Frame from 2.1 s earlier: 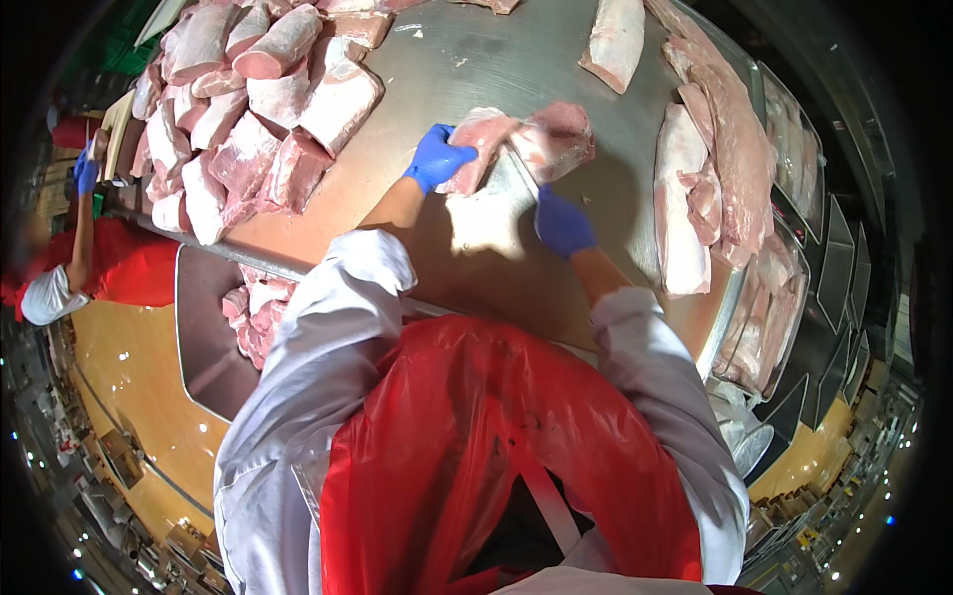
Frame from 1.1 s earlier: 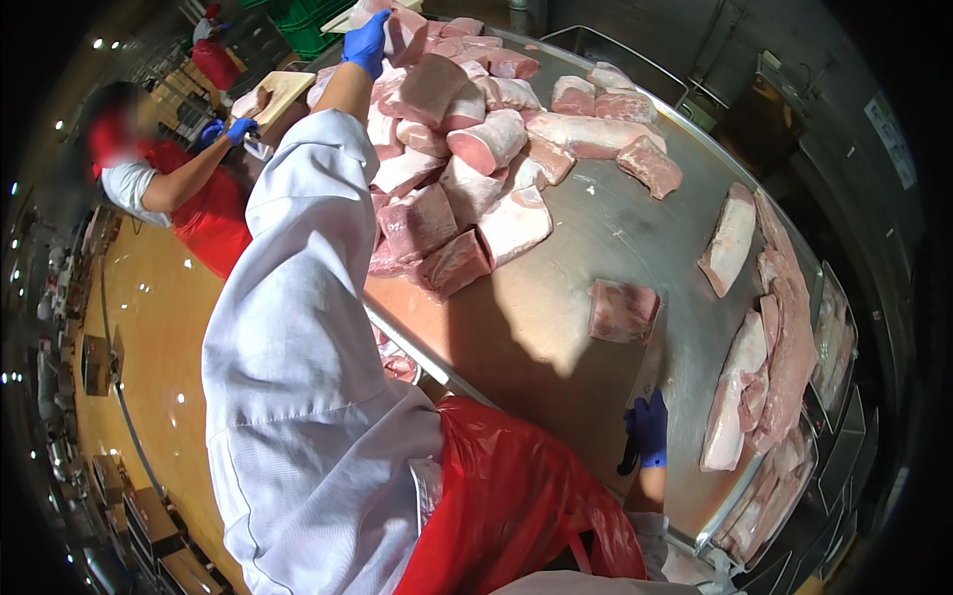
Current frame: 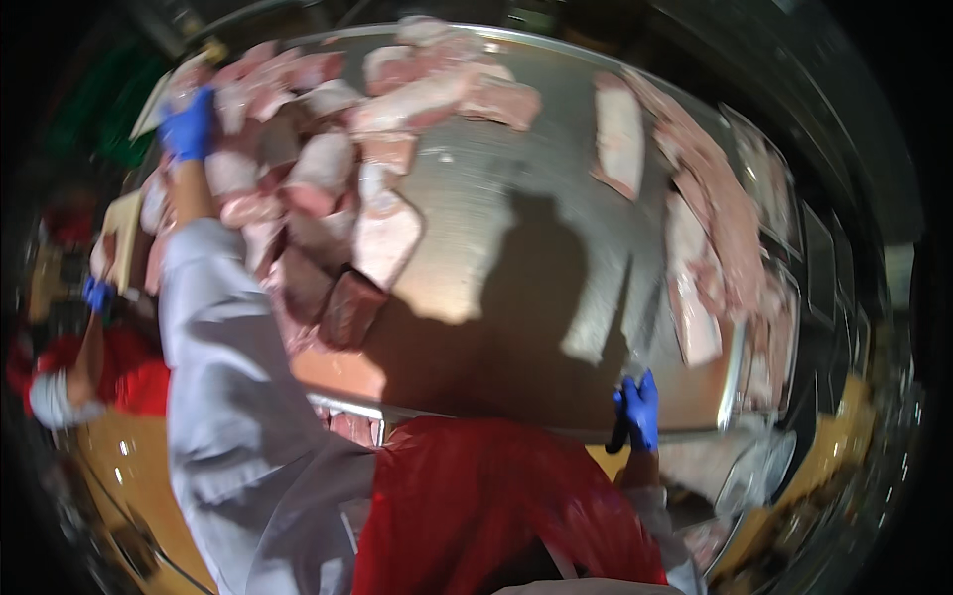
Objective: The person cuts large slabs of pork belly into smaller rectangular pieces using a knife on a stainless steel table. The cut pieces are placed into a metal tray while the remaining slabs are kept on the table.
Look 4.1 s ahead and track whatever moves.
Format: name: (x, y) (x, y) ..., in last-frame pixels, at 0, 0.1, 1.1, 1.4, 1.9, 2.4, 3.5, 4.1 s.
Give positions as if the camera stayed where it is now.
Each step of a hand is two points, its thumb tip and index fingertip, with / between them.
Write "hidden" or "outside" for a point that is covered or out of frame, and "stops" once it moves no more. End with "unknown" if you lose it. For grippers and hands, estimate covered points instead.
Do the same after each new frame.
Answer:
long knife with black handle: (636, 357) (636, 352) (684, 391) (675, 353) (553, 306) (545, 332) (539, 326) (585, 302)
short pork slab: (619, 134) (619, 134) (613, 131) (576, 183) (540, 295) (545, 292) (559, 278) (559, 278)
cut pork piece: hidden hidden hidden hidden hidden hidden (493, 288) (142, 151)
left hand: (215, 89)/(190, 91) (192, 101)/(163, 104) (616, 174)/(600, 125) (552, 233)/(555, 178) (494, 348)/(475, 298) (510, 335)/(495, 294) (495, 310)/(473, 279) (161, 152)/(146, 157)
right hand: (627, 380)/(629, 370) (624, 379)/(625, 371) (671, 418)/(669, 419) (667, 385)/(666, 385) (565, 338)/(567, 331) (566, 364)/(567, 354) (545, 346)/(549, 337) (596, 335)/(599, 330)

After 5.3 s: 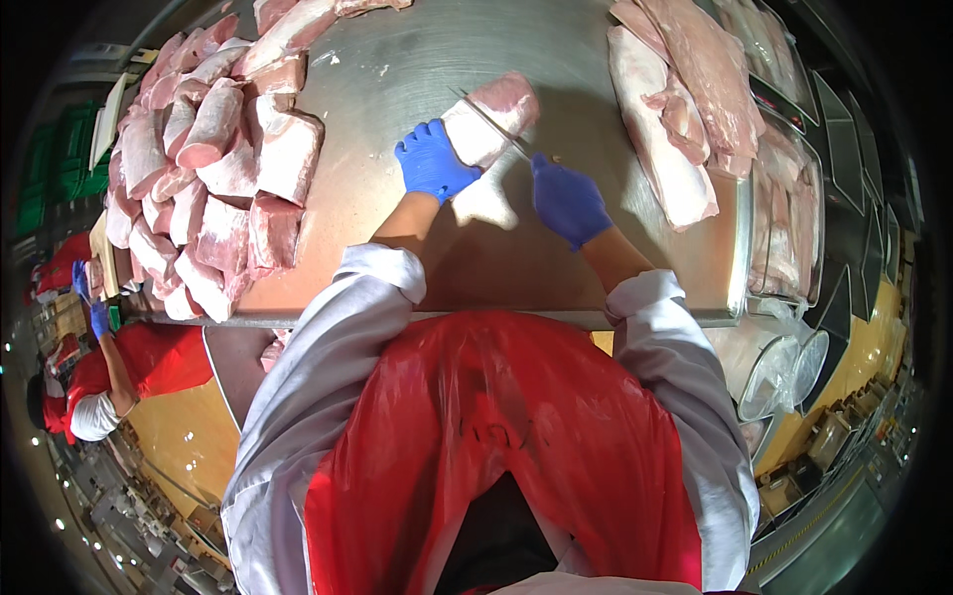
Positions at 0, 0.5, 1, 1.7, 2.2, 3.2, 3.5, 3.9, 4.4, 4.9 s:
long knife with black handle: (511, 140) (524, 152) (515, 152) (530, 168) (541, 183) (660, 211) (662, 220) (739, 303) (722, 389) (738, 277)
short pork slab: (485, 122) (487, 125) (513, 104) (513, 104) (513, 104) (299, 293) hidden hidden hidden hidden
cut pork piece: hidden hidden (465, 134) (240, 133) (73, 133) hidden hidden hidden hidden hidden
long fat-covered pork slab: (655, 131) (655, 131) (655, 131) (655, 131) (655, 131) (655, 131) (655, 131) (657, 134) (625, 127) (560, 76)
left hand: (474, 165)/(437, 125) (479, 165)/(441, 124) (469, 150)/(435, 113) (223, 142)/(246, 114) (103, 105)/(100, 112) (270, 309)/(274, 295) (258, 341)/(250, 351) (663, 179)/(645, 149) (650, 232)/(647, 203) (531, 129)/(505, 80)
right hand: (544, 178)/(545, 175) (540, 172)/(544, 166) (527, 171)/(528, 165) (539, 196)/(544, 191) (547, 223)/(553, 222) (652, 245)/(654, 239) (658, 249)/(659, 244) (712, 326)/(713, 322) (690, 403)/(692, 401) (713, 303)/(714, 302)

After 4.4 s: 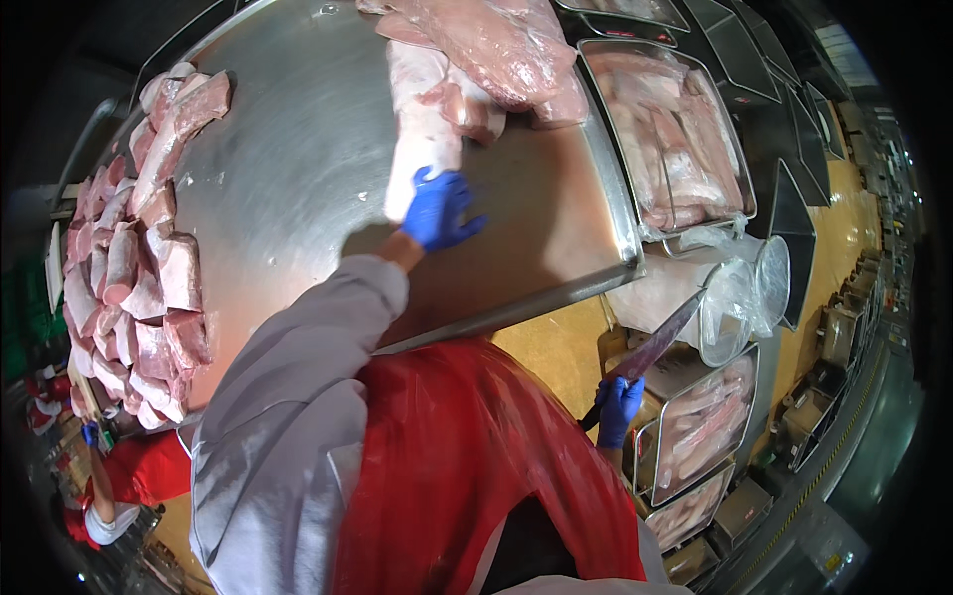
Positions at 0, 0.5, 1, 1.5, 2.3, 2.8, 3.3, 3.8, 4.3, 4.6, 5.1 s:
long knife with black handle: (652, 348) (600, 223) (352, 240) (318, 248) (352, 240) (320, 257) (369, 228) (441, 211) (396, 224) (335, 233) (336, 228)
long fat-covered pork slab: (421, 134) (349, 119) (311, 206) (310, 204) (315, 183) (315, 183) (315, 183) (327, 172) (312, 205) (307, 218) (315, 200)
cut pork piece: hidden hidden hidden hidden (288, 248) (196, 288) (30, 316) hidden hidden hidden hidden
left hand: (482, 223)/(471, 195) (336, 181)/(302, 149) (304, 291)/(250, 260) (311, 278)/(262, 245) (299, 271)/(266, 247) (188, 298)/(193, 274) (24, 319)/(28, 309) (349, 210)/(305, 166) (314, 256)/(281, 221) (284, 289)/(233, 262) (317, 251)/(283, 220)
right hand: (619, 377)/(620, 374) (582, 265)/(583, 263) (381, 267)/(384, 252) (346, 269)/(348, 252) (357, 256)/(358, 247) (344, 279)/(344, 266) (384, 263)/(391, 261) (447, 255)/(447, 252) (406, 259)/(411, 249) (369, 260)/(369, 249) (373, 253)/(377, 246)

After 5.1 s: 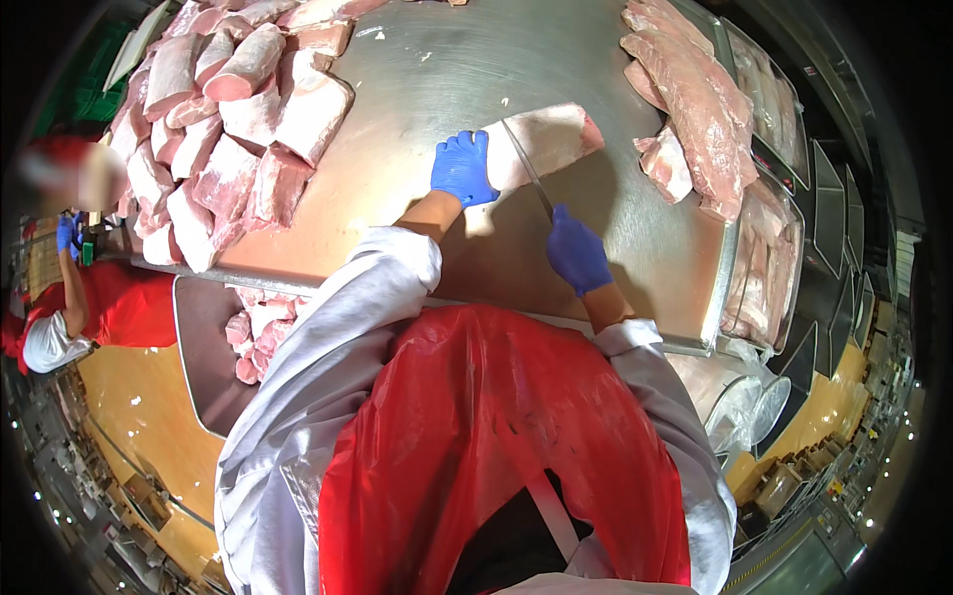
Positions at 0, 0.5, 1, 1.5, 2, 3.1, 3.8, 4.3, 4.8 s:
long knife with black handle: (536, 181) (525, 163) (526, 184) (531, 176) (634, 228) (611, 211) (651, 302) (687, 373) (698, 319)
long fat-covered pork slab: (533, 146) (530, 144) (549, 133) (549, 133) (549, 133) (169, 1) hidden hidden hidden
cut pork piece: hidden hidden (485, 147) (264, 27) hidden hidden hidden hidden hidden
long pink pork slab: (704, 119) (704, 119) (704, 119) (704, 119) (704, 119) (704, 119) (704, 119) (684, 112) (590, 96)
left hand: (495, 187)/(480, 138) (495, 181)/(478, 135) (504, 169)/(461, 130) (246, 17)/(272, 9) (453, 49)/(424, 21) outside (581, 141)/(581, 106) (712, 191)/(729, 183) (556, 162)/(529, 118)
right hand: (561, 226)/(561, 221) (537, 189)/(542, 189) (531, 214)/(534, 210) (540, 205)/(543, 198) (620, 263)/(623, 254) (603, 245)/(602, 240) (630, 331)/(630, 329) (664, 388)/(666, 387) (680, 347)/(679, 346)

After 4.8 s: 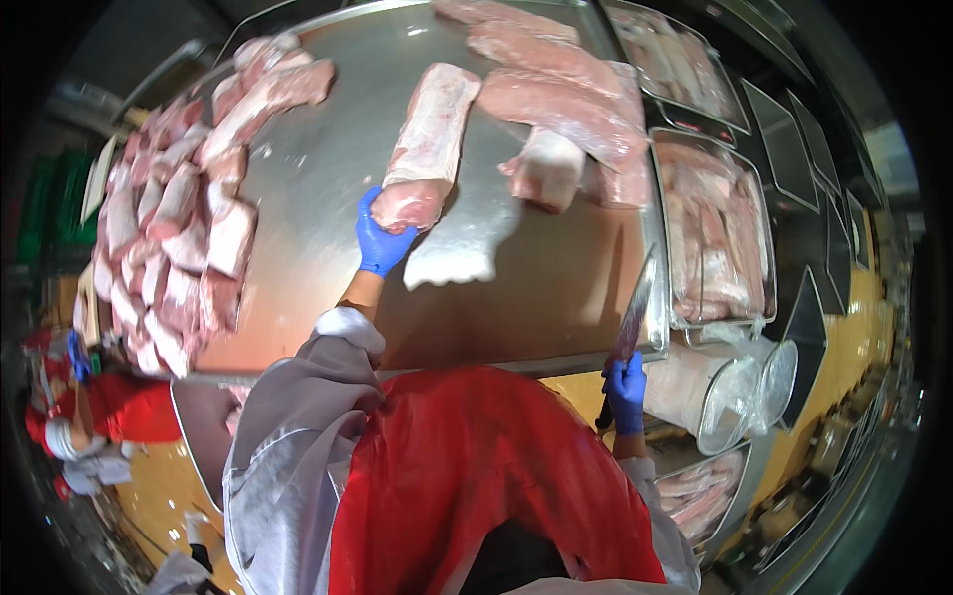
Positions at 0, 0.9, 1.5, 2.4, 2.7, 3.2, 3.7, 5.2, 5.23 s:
long knife with black handle: (630, 324) (336, 240) (316, 232) (328, 231) (353, 264) (362, 256) (427, 222) (365, 187) (365, 185)
long pink pork slab: (427, 146) (320, 223) (330, 212) (338, 196) (338, 196) (338, 196) (338, 196) (354, 175) (355, 174)
cut pork piece: hidden hidden hidden (308, 256) (299, 273) (124, 225) hidden hidden hidden
left hand: (418, 221)/(381, 190) (319, 293)/(300, 266) (331, 277)/(305, 254) (309, 274)/(293, 255) (291, 279)/(286, 267) (112, 238)/(120, 224) (190, 160)/(176, 151) (350, 225)/(323, 197) (348, 223)/(321, 196)
right hand: (617, 360)/(615, 360) (363, 255)/(367, 245) (335, 246)/(344, 240) (349, 252)/(359, 249) (365, 276)/(366, 261) (376, 280)/(381, 271) (436, 258)/(441, 249) (381, 203)/(390, 202) (382, 203)/(391, 202)

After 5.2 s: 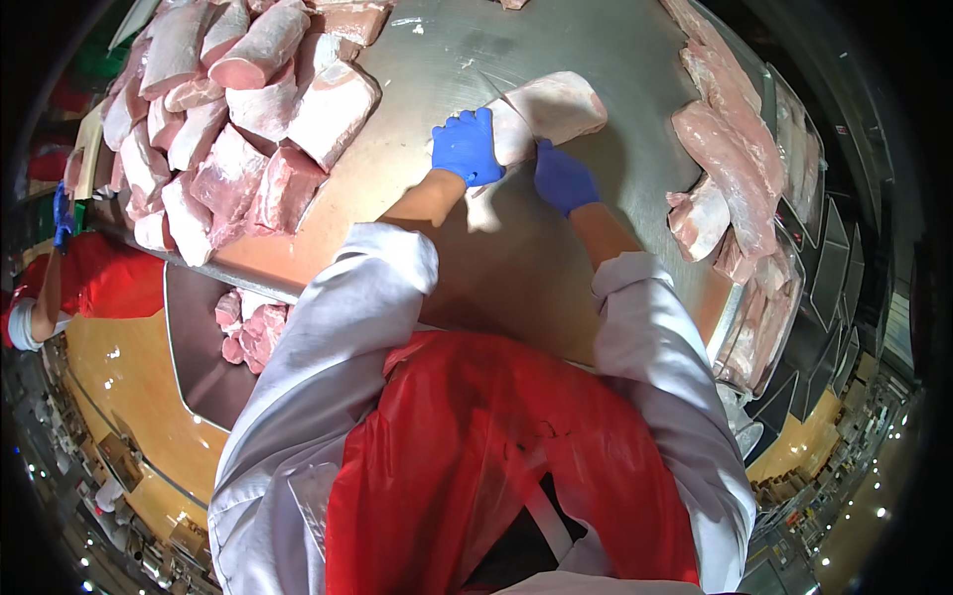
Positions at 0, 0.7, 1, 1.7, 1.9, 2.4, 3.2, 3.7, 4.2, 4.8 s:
long knife with black handle: (532, 131) (539, 172) (567, 169) (690, 270) (691, 305) (645, 263) (658, 330) (679, 417) (692, 381) (569, 224)
long pink pork slab: (533, 118) (560, 114) (560, 114) (549, 104) (557, 97) (239, 26) hidden hidden hidden hidden
cut pork piece: hidden (468, 127) (208, 30) hidden hidden hidden hidden hidden hidden hidden
long pink pork slab: (731, 176) (731, 176) (731, 176) (731, 176) (731, 176) (731, 176) (731, 176) (723, 170) (658, 132) (523, 184)
left hand: (500, 165)/(477, 117) (446, 125)/(457, 123) (168, 36)/(187, 15) (571, 146)/(571, 88) (555, 125)/(542, 78) (228, 31)/(243, 22) (586, 182)/(590, 138) (755, 241)/(770, 241) (649, 126)/(633, 83) (433, 233)/(395, 198)
right hand: (547, 164)/(549, 164) (547, 196)/(551, 187) (570, 207)/(571, 200) (669, 299)/(671, 295) (668, 322)/(669, 319) (632, 284)/(638, 268) (635, 355)/(635, 353) (657, 427)/(660, 423) (674, 395)/(673, 393) (572, 259)/(575, 253)

